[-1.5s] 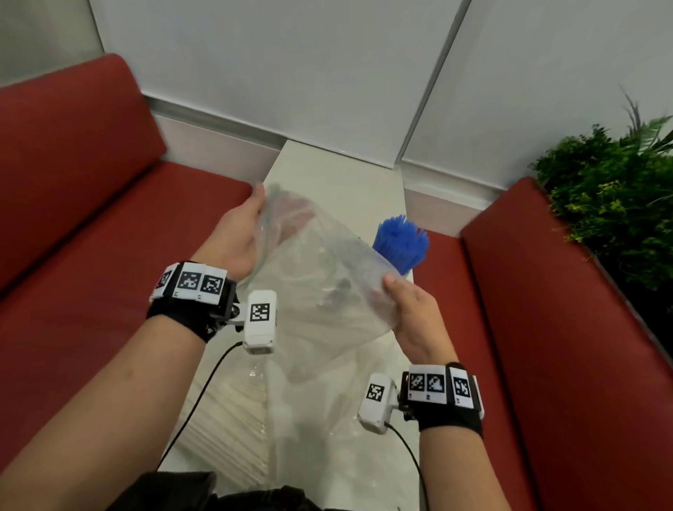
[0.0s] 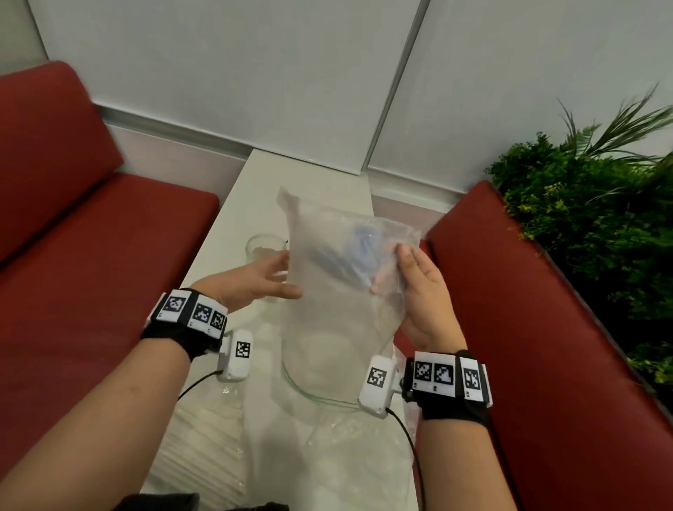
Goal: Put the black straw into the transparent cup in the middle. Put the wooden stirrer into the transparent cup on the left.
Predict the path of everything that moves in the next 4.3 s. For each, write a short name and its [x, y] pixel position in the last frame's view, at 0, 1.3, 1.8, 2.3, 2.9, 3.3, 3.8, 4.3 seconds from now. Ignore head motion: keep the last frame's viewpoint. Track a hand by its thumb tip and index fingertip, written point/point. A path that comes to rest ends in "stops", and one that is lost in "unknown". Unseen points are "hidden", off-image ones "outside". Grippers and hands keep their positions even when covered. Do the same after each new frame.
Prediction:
empty clear zip bag: [339, 295] [386, 383] [449, 324] [457, 392] [458, 408] [387, 389] stops
clear zip bag of wooden stirrers: [200, 448] [200, 448] [200, 448] [200, 448] [200, 448] [206, 441] [216, 379] [258, 330]
left hand: [303, 294]/[314, 262] [287, 295]/[303, 305] [383, 274]/[355, 244] [356, 380]/[351, 366] [262, 366]/[263, 363] [152, 401]/[101, 409] [224, 335]/[217, 324] [266, 291]/[251, 301]
right hand: [400, 247]/[383, 246] [410, 325]/[410, 293] [408, 311]/[403, 313] [388, 397]/[420, 364] [344, 380]/[341, 372] [232, 415]/[246, 391] [280, 356]/[291, 343] [289, 287]/[294, 268]

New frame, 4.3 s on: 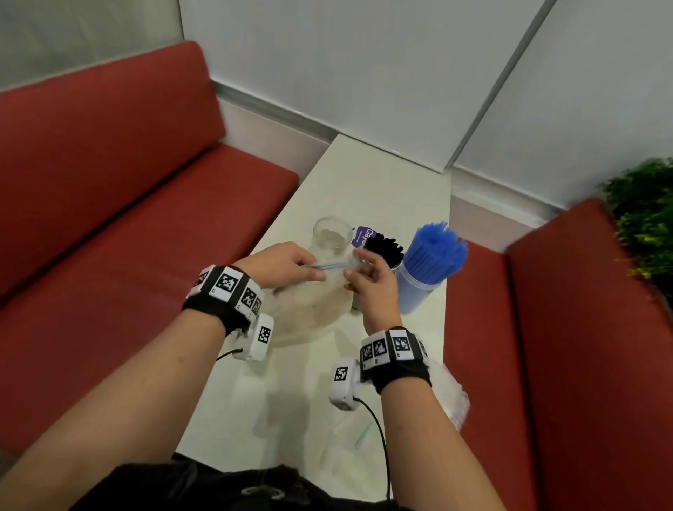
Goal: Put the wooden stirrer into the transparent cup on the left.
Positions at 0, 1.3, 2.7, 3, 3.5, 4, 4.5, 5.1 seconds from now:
clear zip bag of wooden stirrers: [310, 306] [300, 336] [307, 333] [305, 326] [326, 363] [328, 330] [321, 337] [295, 345]
left hand: [324, 272]/[310, 278] [330, 278]/[325, 289] [315, 275]/[322, 293] [307, 276]/[295, 296] [320, 353]/[290, 344] [299, 320]/[302, 308] [290, 324]/[291, 326] [259, 337]/[260, 338]
right hand: [347, 273]/[356, 255] [333, 281]/[328, 285] [349, 280]/[337, 291] [341, 288]/[335, 295] [350, 358]/[347, 358] [360, 350]/[367, 320] [311, 362]/[298, 357] [307, 367]/[311, 335]

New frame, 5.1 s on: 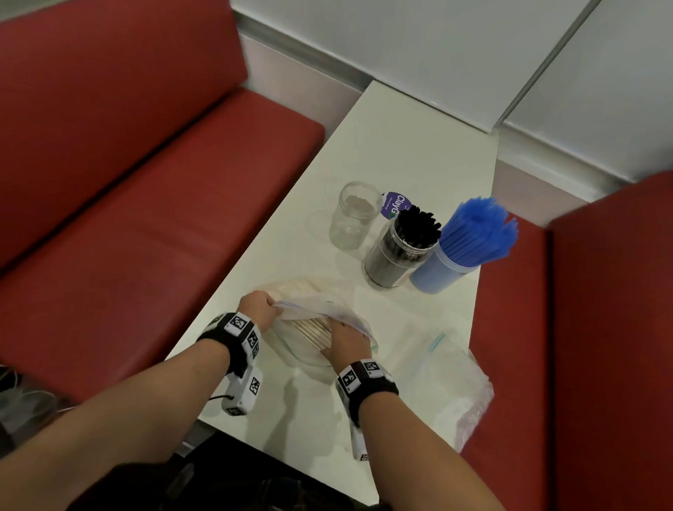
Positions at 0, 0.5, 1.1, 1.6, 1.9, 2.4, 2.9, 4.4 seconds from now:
clear zip bag of wooden stirrers: [313, 327] [323, 310] [324, 330] [347, 327] stops
bunch of wooden stirrers: hidden hidden [336, 305] [343, 259] [361, 192] [357, 226] [356, 181] [362, 215]
left hand: [276, 310]/[278, 312] [298, 301]/[305, 277] [335, 307]/[354, 298] [365, 252]/[353, 269] [405, 192]/[377, 211] [389, 244]/[376, 252] [367, 201]/[362, 206] [345, 222]/[353, 224]
right hand: [324, 345]/[330, 311] [330, 333]/[337, 303] [351, 314]/[347, 307] [353, 228]/[355, 211] [372, 229]/[343, 242] [370, 236]/[356, 241] [349, 271]/[338, 286] [336, 306]/[331, 308]

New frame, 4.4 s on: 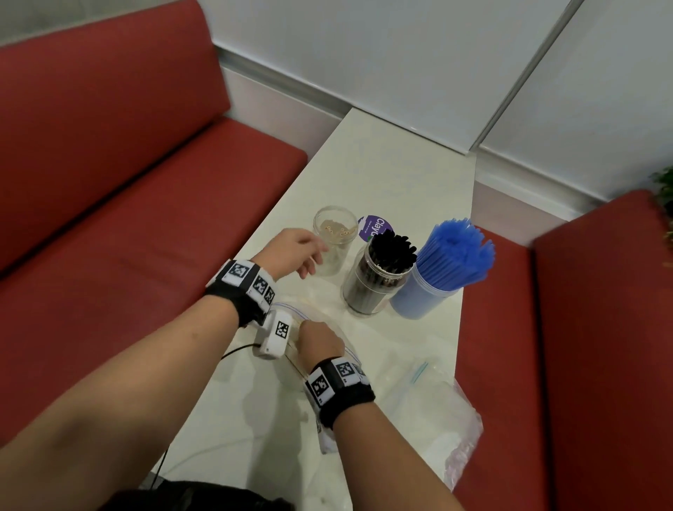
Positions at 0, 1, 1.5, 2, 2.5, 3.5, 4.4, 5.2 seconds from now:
bunch of wooden stirrers: hidden [348, 283] [351, 247] [343, 257] [338, 274] [326, 205] hidden hidden
left hand: [316, 248]/[324, 250] [366, 308]/[342, 314] [389, 253]/[354, 264] [384, 253]/[349, 282] [367, 290]/[351, 299] [338, 210]/[335, 213] [300, 338]/[327, 325] [340, 330]/[313, 331]
right hand: [309, 338]/[305, 339] [359, 213]/[352, 243] [351, 280]/[318, 294] [334, 282]/[310, 285] [348, 284]/[334, 294] [302, 348]/[301, 335] [311, 340]/[313, 325] [343, 260]/[326, 284]

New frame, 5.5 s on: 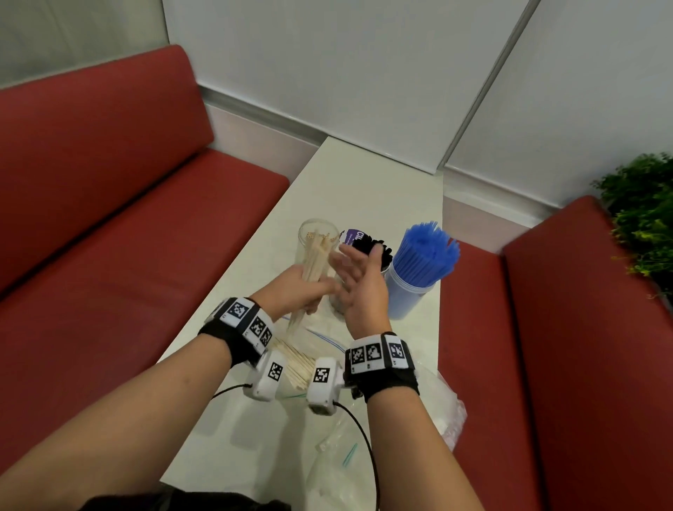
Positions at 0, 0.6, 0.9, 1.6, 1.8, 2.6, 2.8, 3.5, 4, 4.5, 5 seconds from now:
bunch of wooden stirrers: [310, 276] [329, 275] [331, 277] [314, 254] [306, 192] [315, 222] [318, 235] [319, 240] hidden hidden hidden
bunch of wooden stirrers: hidden hidden hidden hidden hidden hidden hidden hidden [295, 319] [320, 260] [316, 268]
left hand: [339, 287]/[322, 295] [366, 273]/[343, 283] [355, 277]/[344, 289] [327, 261]/[321, 261] [323, 203]/[316, 203] [329, 222]/[312, 228] [331, 228]/[308, 213] [302, 361]/[322, 342] [331, 295]/[323, 304] [358, 253]/[327, 263] [345, 266]/[332, 287]
right hand: [373, 246]/[337, 250] [330, 278]/[308, 289] [342, 289]/[330, 300] [324, 306]/[306, 313] [288, 330]/[284, 353] [295, 371]/[297, 355] [295, 366]/[297, 360] [314, 347]/[317, 343] [285, 246]/[293, 265] [309, 278]/[278, 302] [332, 282]/[313, 303]

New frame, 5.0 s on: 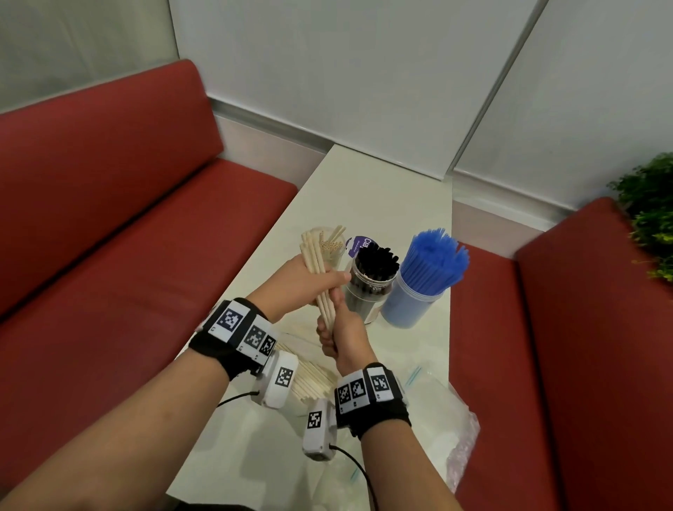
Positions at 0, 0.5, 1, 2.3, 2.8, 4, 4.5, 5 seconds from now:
bunch of wooden stirrers: [320, 278] [309, 274] [319, 194] hidden hidden hidden hidden hidden
bunch of wooden stirrers: hidden hidden hidden hidden [325, 299] [323, 273] [312, 289] [289, 211]
left hand: [349, 276]/[336, 297] [324, 281]/[318, 280] [331, 196]/[327, 197] [297, 373]/[323, 354] [340, 324]/[314, 333] [355, 277]/[329, 293] [330, 294]/[325, 291] [302, 211]/[296, 209]
right hand: [337, 292]/[318, 314] [334, 310]/[310, 335] [294, 373]/[294, 359] [314, 366]/[315, 356] [310, 241]/[330, 270] [327, 286]/[307, 309] [340, 311]/[330, 324] [298, 317]/[293, 349]

